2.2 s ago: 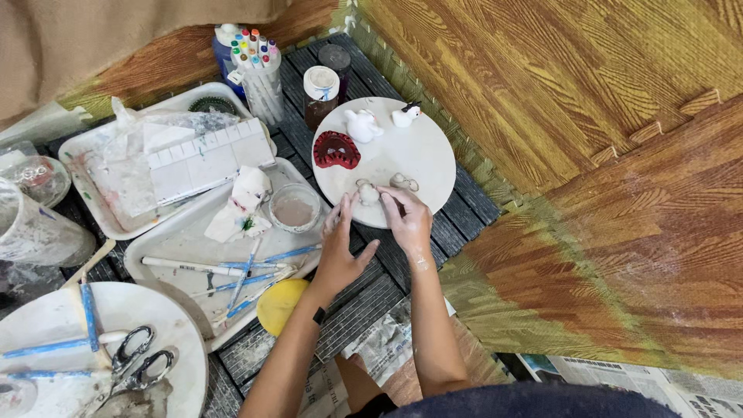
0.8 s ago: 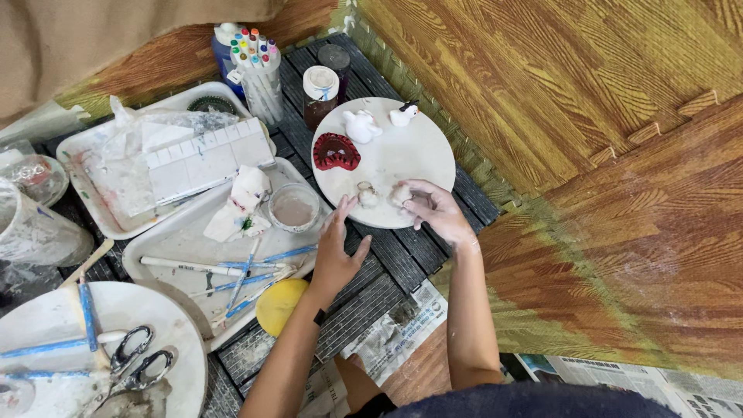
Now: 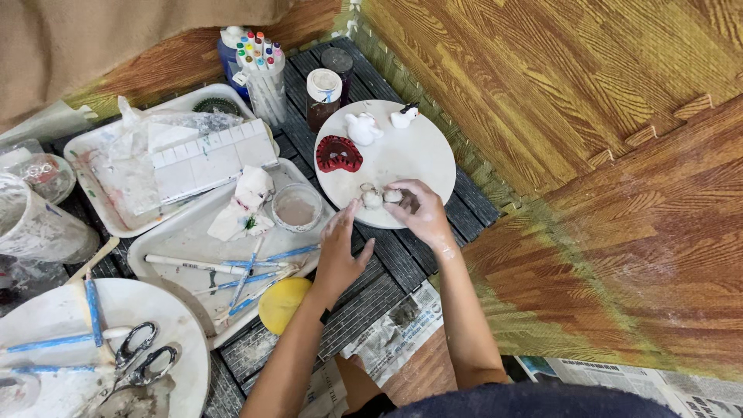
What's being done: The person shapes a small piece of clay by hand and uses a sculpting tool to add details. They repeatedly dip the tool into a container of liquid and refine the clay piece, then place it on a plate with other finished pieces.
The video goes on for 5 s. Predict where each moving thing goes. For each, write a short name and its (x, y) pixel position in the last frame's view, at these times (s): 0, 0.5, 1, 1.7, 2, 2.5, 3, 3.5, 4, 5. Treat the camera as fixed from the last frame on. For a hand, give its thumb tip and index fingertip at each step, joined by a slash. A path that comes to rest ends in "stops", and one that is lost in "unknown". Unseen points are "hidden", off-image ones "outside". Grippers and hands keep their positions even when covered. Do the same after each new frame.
small gray clay piece: (396, 196) (398, 195) (396, 204) (397, 194) (398, 197) (369, 210) stops
large gray clay lump: (137, 399) (137, 399) (137, 399) (137, 399) (137, 399) (137, 399) (158, 343) (109, 370) (97, 381) (163, 311)
left hand: (372, 241)/(352, 201) (373, 244)/(360, 204) (371, 240)/(363, 205) (374, 244)/(353, 204) (376, 245)/(357, 204) (373, 235)/(342, 191) outside outside outside (126, 384)/(95, 370)
right hand: (387, 208)/(391, 187) (401, 206)/(410, 180) (374, 210)/(389, 189) (381, 209)/(384, 194) (386, 210)/(387, 192) (398, 215)/(414, 189) (162, 413)/(130, 365) outside outside (160, 325)/(150, 316)

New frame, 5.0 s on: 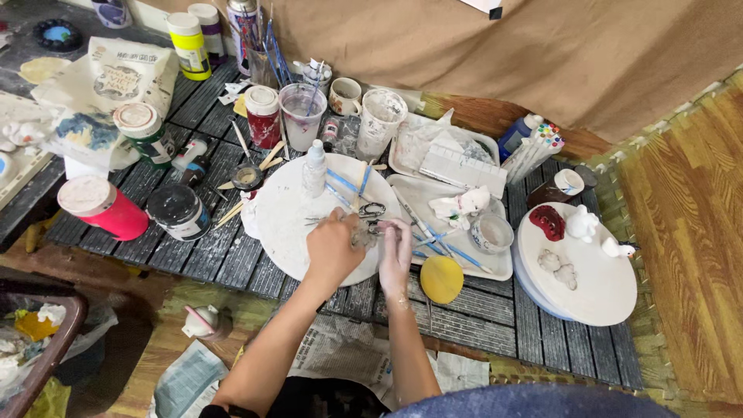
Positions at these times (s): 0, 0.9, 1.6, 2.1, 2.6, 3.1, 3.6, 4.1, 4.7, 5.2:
large gray clay lump: (358, 236) (346, 235) (334, 242) (333, 241) (330, 242) (334, 242) (339, 244) (310, 251) (320, 241) (327, 246)
bunch of blue sculpting tools: (351, 186) (351, 186) (374, 181) (423, 179) (425, 229) stops
black-handled scissors: (362, 216) (362, 216) (362, 216) (362, 216) (368, 213) (383, 214) (434, 213) (437, 222) stops
flat wooden sculpting stick: (360, 185) (360, 185) (360, 185) (360, 185) (394, 182) (398, 194) (416, 208) stops
left hand: (358, 242)/(357, 221) (357, 242)/(347, 231) (350, 240)/(342, 237) (349, 237)/(344, 230) (350, 238)/(343, 232) (348, 237)/(343, 230) (347, 242)/(337, 219) (300, 228)/(291, 196) (246, 231)/(260, 196) (259, 240)/(266, 200)
right hand: (390, 231)/(388, 223) (369, 197)/(379, 179) (383, 192)/(387, 183) (422, 195)/(429, 188) (382, 215)/(388, 194) (384, 228)/(393, 209) (429, 214)/(448, 203) (301, 251)/(305, 225) (303, 245)/(306, 229) (302, 240)/(308, 231)

